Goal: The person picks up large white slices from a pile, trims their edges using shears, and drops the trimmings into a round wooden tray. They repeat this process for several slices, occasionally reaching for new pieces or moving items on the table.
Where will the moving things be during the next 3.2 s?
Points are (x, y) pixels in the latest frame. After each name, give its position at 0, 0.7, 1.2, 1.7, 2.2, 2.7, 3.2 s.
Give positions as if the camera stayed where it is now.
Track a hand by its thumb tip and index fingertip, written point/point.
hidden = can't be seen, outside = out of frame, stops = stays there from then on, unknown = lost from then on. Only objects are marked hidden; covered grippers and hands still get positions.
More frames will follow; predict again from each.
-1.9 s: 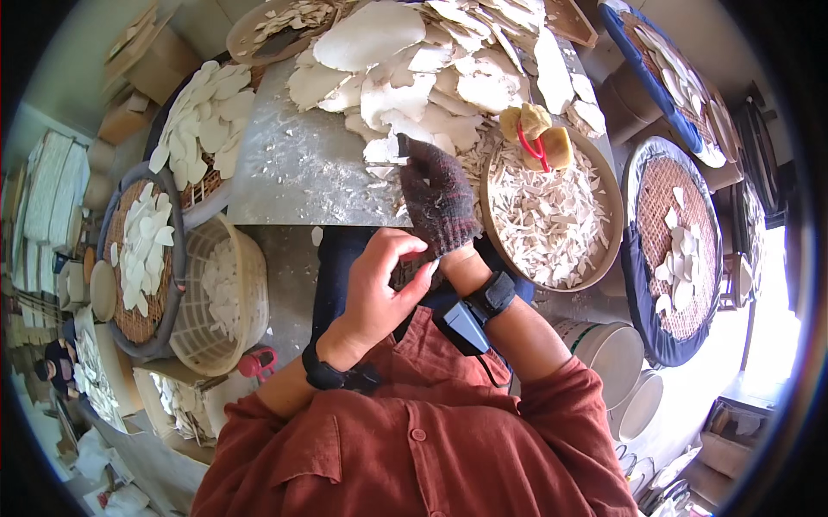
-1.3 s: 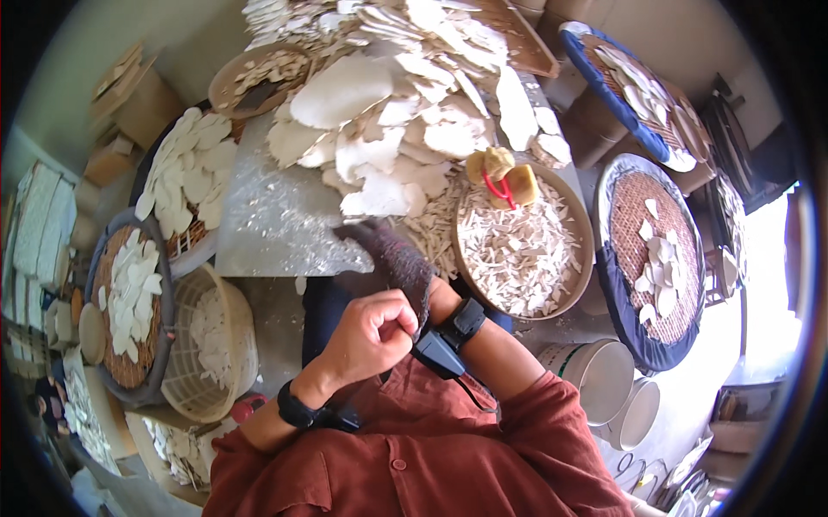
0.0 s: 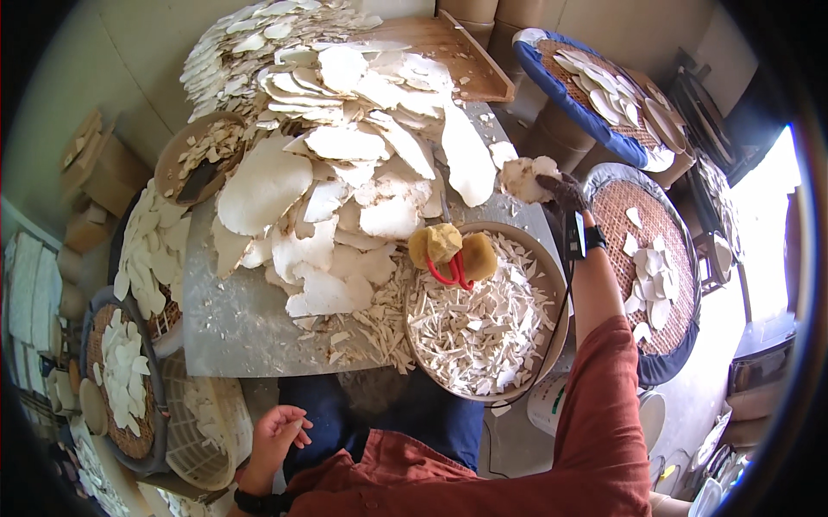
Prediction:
bunch of brown-spotted white slices: (528, 178) (526, 160) (521, 161) (507, 185) (274, 485) outside hidden
left hand: (298, 422)/(301, 414) (299, 419)/(301, 413) (310, 413)/(314, 405) (293, 422)/(300, 414) (295, 472)/(293, 430) outside/(184, 504) (145, 406)/(153, 391)
right hand: (540, 177)/(540, 175) (532, 164)/(540, 164) (526, 162)/(529, 157) (494, 204)/(496, 173) (294, 470)/(272, 429) (316, 441)/(309, 428) (317, 478)/(307, 465)

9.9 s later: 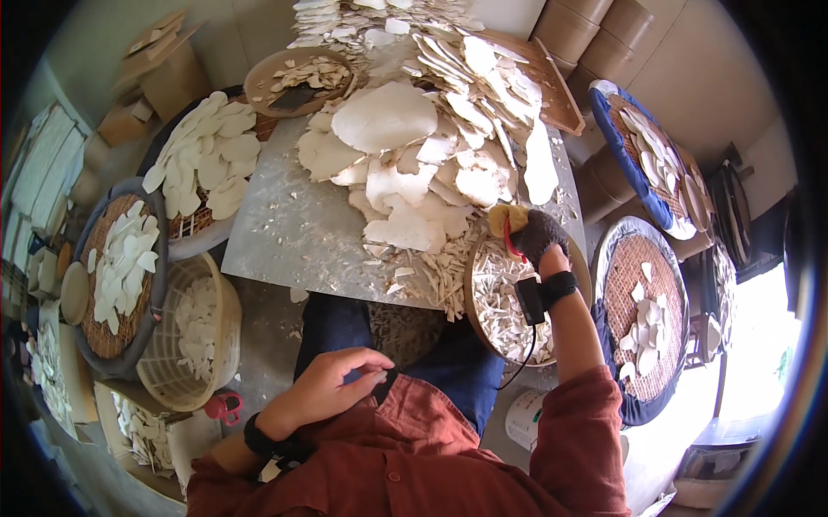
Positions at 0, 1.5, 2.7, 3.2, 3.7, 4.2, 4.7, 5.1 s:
red shears with yellow padded handles: (510, 227) (477, 411) (489, 391) (485, 379) (467, 366) (457, 370) (452, 373) (449, 376)
left hand: (380, 378)/(388, 366) (450, 347)/(446, 341) (415, 302)/(422, 293) (390, 293)/(392, 288) (390, 322)/(394, 318) (385, 275)/(385, 267) (368, 313)/(378, 314) (358, 289)/(367, 281)
right hand: (518, 249)/(527, 239) (478, 414)/(454, 409) (483, 403)/(476, 388) (483, 386)/(471, 376) (452, 380)/(451, 360) (457, 364)/(445, 372) (454, 371)/(445, 363) (461, 367)/(449, 361)

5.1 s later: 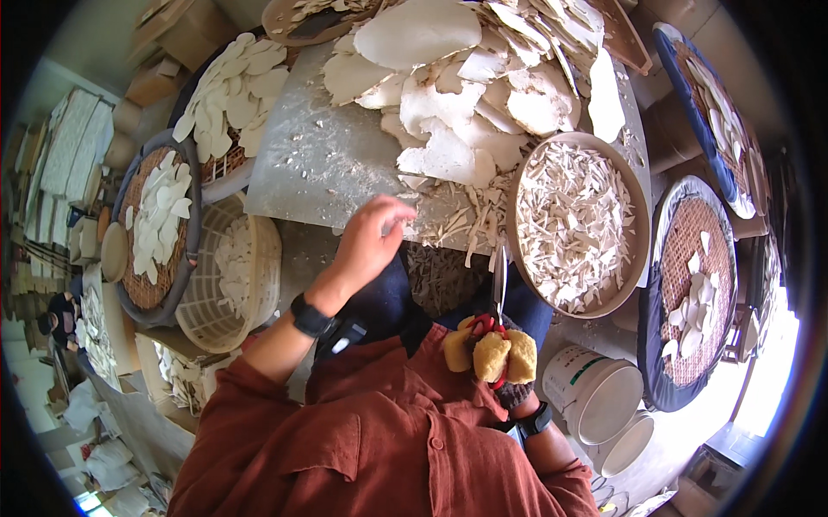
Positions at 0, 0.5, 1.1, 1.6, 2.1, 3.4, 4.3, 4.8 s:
red shears with yellow padded handles: (492, 339) (492, 340) (459, 324) (455, 327) (450, 324) (454, 354) (475, 358) (475, 355)
small white scrap: hidden (414, 199) (432, 247) (428, 256) (427, 256) hidden hidden hidden
left hand: (399, 225)/(410, 216) (399, 202)/(402, 197) (422, 254)/(422, 240) (424, 256)/(423, 252) (424, 253)/(424, 248) (393, 237)/(397, 227) (404, 229)/(411, 220) (421, 214)/(421, 205)
right hand: (508, 327)/(495, 318) (495, 337)/(486, 326) (457, 331)/(447, 310) (436, 347)/(436, 326) (440, 336)/(434, 321) (442, 359)/(438, 341) (458, 373)/(456, 342) (459, 365)/(459, 344)

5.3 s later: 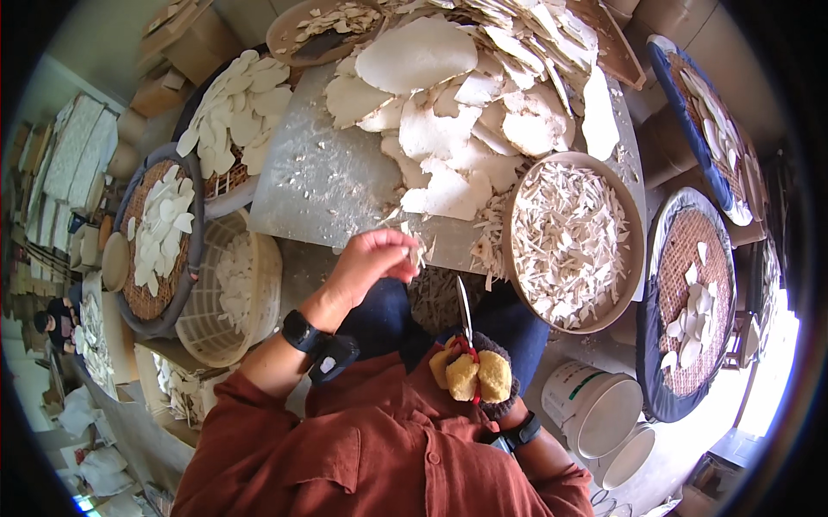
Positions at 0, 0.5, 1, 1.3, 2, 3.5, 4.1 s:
red shears with yellow padded handles: (471, 359) (476, 369) (523, 306) (558, 258) hidden (528, 246) (492, 328)
small rounded white slice: hidden hidden (314, 243) (327, 244) (347, 246) (290, 267) (330, 253)
left hand: (401, 240)/(413, 238) (423, 230)/(423, 208) (276, 275)/(280, 272) (330, 271)/(328, 265) (348, 252)/(346, 238) (284, 278)/(285, 272) (307, 264)/(302, 243)
right hand: (455, 362)/(455, 349) (460, 374)/(459, 356) (531, 302)/(513, 288) (557, 234)/(546, 223) (506, 206)/(502, 205) (504, 212)/(501, 206) (493, 310)/(481, 303)

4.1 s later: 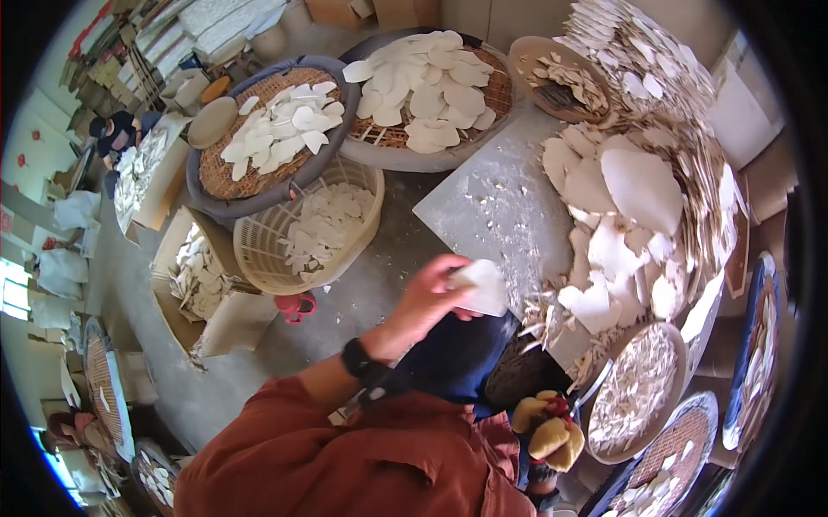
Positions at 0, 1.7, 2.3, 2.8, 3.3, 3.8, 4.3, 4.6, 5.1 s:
red shears with yellow padded handles: (556, 420) (537, 466) (536, 428) (519, 417) (537, 420) (519, 383) (539, 382) stops
large notched white slice: (586, 304) (586, 304) (586, 304) (584, 297) (551, 265) (550, 299) (560, 319) (558, 312) (560, 321)
left hand: (472, 290)/(471, 266) (684, 431)/(703, 421) (536, 356)/(543, 343) (581, 332)/(600, 283) (553, 235)/(553, 239) (537, 308)/(539, 287) (558, 327)/(557, 293) (557, 316)/(561, 286) (558, 328)/(563, 301)
right hand: (565, 408)/(561, 398) (521, 470)/(525, 452) (525, 426)/(529, 415) (514, 407)/(520, 394) (528, 418)/(532, 406) (513, 382)/(511, 366) (544, 390)/(535, 371) (538, 383)/(530, 371) (540, 382)/(532, 367)

